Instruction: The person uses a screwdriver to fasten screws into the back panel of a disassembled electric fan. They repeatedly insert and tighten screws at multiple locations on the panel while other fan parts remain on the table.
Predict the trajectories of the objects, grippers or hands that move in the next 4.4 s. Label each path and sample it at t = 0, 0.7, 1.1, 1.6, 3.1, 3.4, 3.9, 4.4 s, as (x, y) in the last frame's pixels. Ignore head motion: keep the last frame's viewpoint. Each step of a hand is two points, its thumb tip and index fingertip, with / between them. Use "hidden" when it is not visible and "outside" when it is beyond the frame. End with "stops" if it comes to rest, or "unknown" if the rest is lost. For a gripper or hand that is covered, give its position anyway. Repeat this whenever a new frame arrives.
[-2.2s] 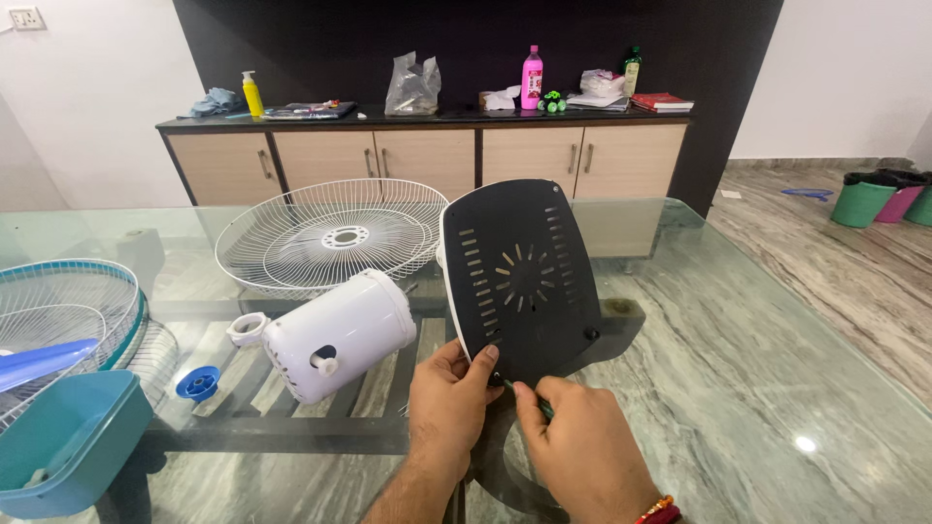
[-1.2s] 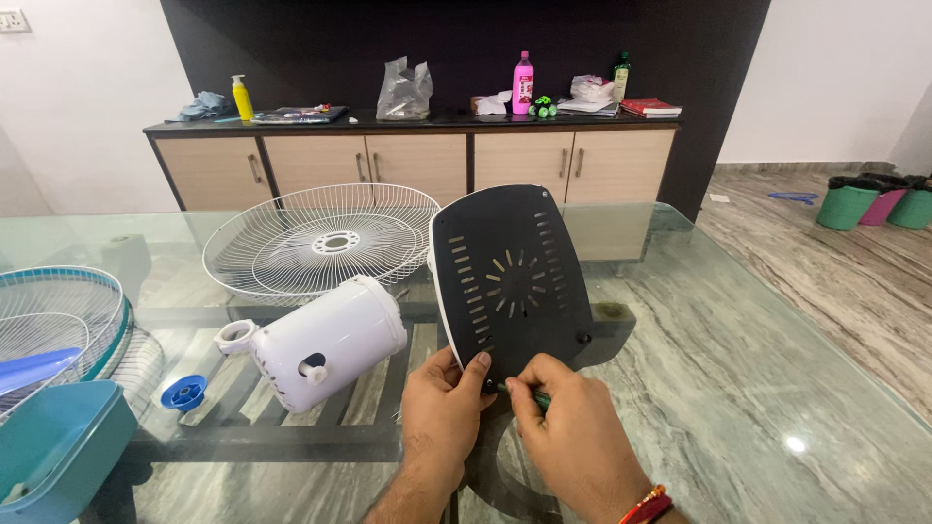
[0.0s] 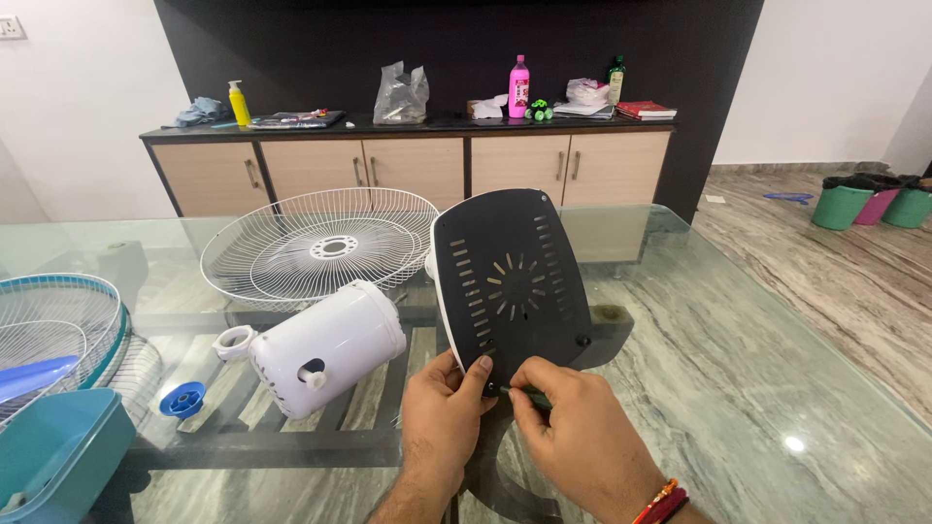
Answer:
fan base with black vented panel: (511, 287) (510, 287) (506, 286) (497, 286) (500, 283) (500, 281) (493, 283) (490, 281)
green-handled screwdriver: (533, 397) (521, 405) (532, 396) (490, 388) (511, 381) (520, 384) stops
left hand: (487, 355)/(489, 357) (481, 360)/(481, 349) (476, 353)/(476, 352) (471, 360)/(474, 354) (471, 356)/(474, 353) (471, 356)/(474, 351) (470, 365)/(463, 354) (460, 374)/(465, 353)
right hand: (509, 391)/(516, 388) (527, 395)/(529, 427) (518, 386)/(530, 414) (496, 383)/(508, 409) (489, 385)/(510, 378) (533, 364)/(541, 390) (512, 383)/(514, 387) (516, 372)/(528, 405)

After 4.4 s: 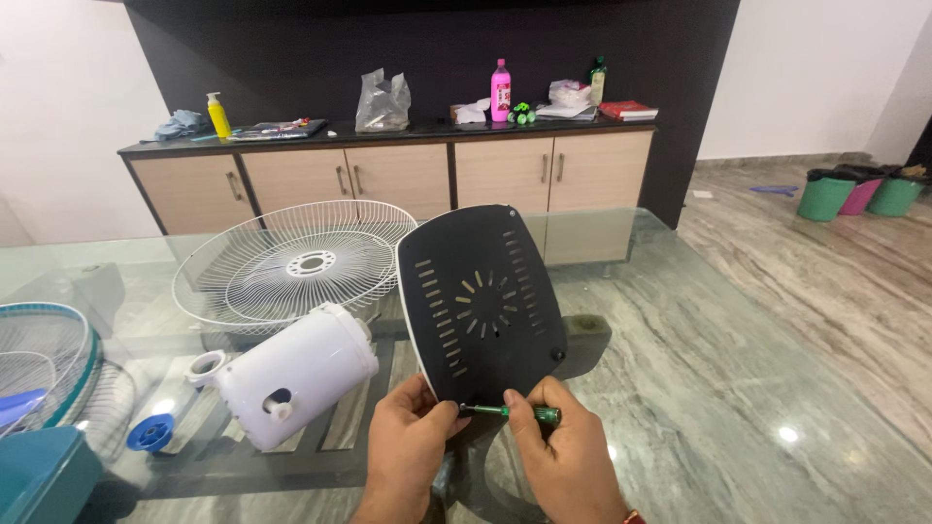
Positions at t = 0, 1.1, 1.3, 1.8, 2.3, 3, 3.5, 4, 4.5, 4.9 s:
green-handled screwdriver: (520, 412) (510, 426) (510, 425) (511, 432) (515, 433) (516, 432) (509, 445) (523, 416) (518, 417) (514, 408)
right hand: (510, 398)/(523, 432) (495, 426)/(499, 429) (495, 414)/(499, 419) (493, 432)/(493, 419) (499, 421)/(507, 442) (496, 419)/(504, 436) (493, 444)/(479, 431) (494, 420)/(494, 405) (511, 426)/(504, 401) (531, 396)/(518, 372)

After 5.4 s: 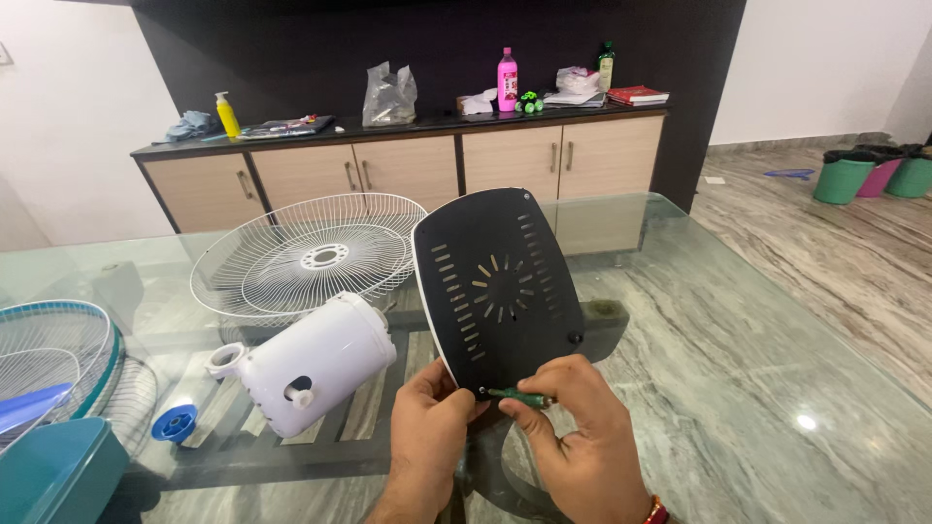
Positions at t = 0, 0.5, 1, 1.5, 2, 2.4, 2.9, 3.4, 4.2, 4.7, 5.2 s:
fan base with black vented panel: (498, 288) (497, 291) (493, 289) (492, 289) (486, 295) (479, 299) (478, 300) (478, 299) (472, 298) stops
green-handled screwdriver: (521, 396) (519, 390) (520, 387) (521, 385) (510, 395) (494, 405) (500, 411) (493, 415) (491, 413) stops
left hand: (469, 393)/(479, 363) (467, 396)/(475, 364) (464, 396)/(471, 362) (465, 389)/(468, 363) (445, 393)/(433, 337) (484, 419)/(493, 339) (482, 418)/(496, 360) (488, 422)/(493, 355) (491, 426)/(496, 374) (488, 424)/(492, 361) (495, 420)/(492, 363)
right hand: (505, 404)/(522, 389) (515, 400)/(512, 352) (524, 394)/(538, 336) (527, 400)/(536, 350) (511, 405)/(516, 379) (505, 418)/(499, 406) (494, 424)/(510, 403) (496, 436)/(498, 408) (490, 429)/(500, 403) (496, 426)/(497, 404) (497, 418)/(497, 392)

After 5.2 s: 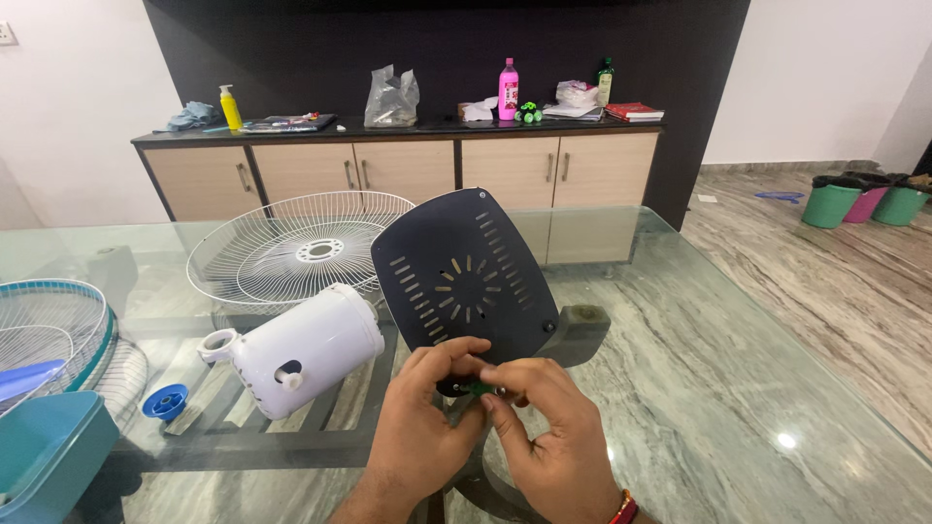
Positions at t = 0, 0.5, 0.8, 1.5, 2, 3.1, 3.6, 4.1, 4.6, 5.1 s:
fan base with black vented panel: (465, 288) (471, 286) (471, 285) (471, 284) (471, 283) (481, 282) (482, 278) (484, 281) (494, 281) (501, 282)
green-handled screwdriver: (479, 389) (490, 388) (490, 384) (490, 385) (487, 387) (493, 375) (523, 376) (508, 413) (529, 397) (525, 402)
left hand: (484, 403)/(484, 349) (487, 401)/(484, 351) (485, 399)/(487, 344) (487, 398)/(494, 349) (486, 401)/(494, 347) (457, 381)/(459, 332) (442, 364)/(429, 339) (453, 370)/(429, 342) (466, 375)/(443, 347) (469, 378)/(448, 348)
right hand: (486, 400)/(487, 375) (485, 397)/(494, 377) (499, 395)/(507, 376) (486, 394)/(505, 384) (483, 399)/(495, 379) (507, 385)/(511, 371) (498, 374)/(512, 383) (506, 425)/(508, 405) (547, 407)/(525, 386) (518, 407)/(514, 403)

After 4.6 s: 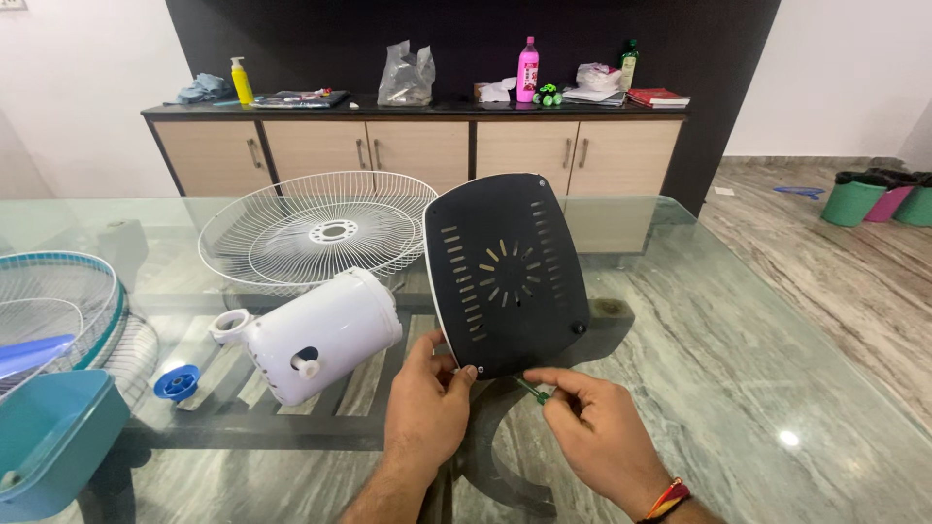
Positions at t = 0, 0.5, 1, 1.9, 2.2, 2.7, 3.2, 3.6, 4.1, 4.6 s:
left hand: (473, 368)/(449, 338) (475, 371)/(455, 339) (480, 367)/(456, 339) (484, 372)/(463, 337) stops
right hand: (555, 404)/(532, 381) (525, 403)/(521, 398) (524, 403)/(519, 401) (525, 377)/(538, 381) (524, 374)/(529, 364) (515, 393)/(526, 365) (525, 390)/(527, 383) (520, 381)/(536, 388) (530, 379)/(537, 389) (532, 372)/(541, 393)

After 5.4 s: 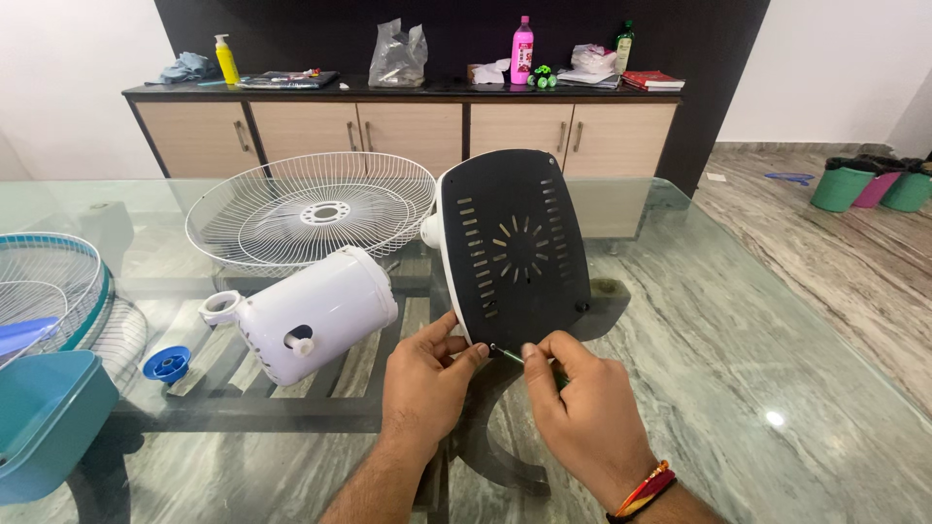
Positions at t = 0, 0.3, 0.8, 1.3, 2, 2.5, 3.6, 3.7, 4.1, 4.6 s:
green-handled screwdriver: (533, 365) (537, 369) (544, 352) (538, 374) (556, 349) (537, 361) (532, 356) (532, 356) (527, 356) (537, 361)
right hand: (521, 356)/(531, 376) (523, 363)/(535, 357) (536, 363)/(550, 362) (553, 385)/(537, 368) (539, 345)/(540, 351) (526, 359)/(529, 358) (517, 362)/(531, 367) (516, 360)/(527, 361) (525, 341)/(539, 373) (536, 368)/(535, 345)

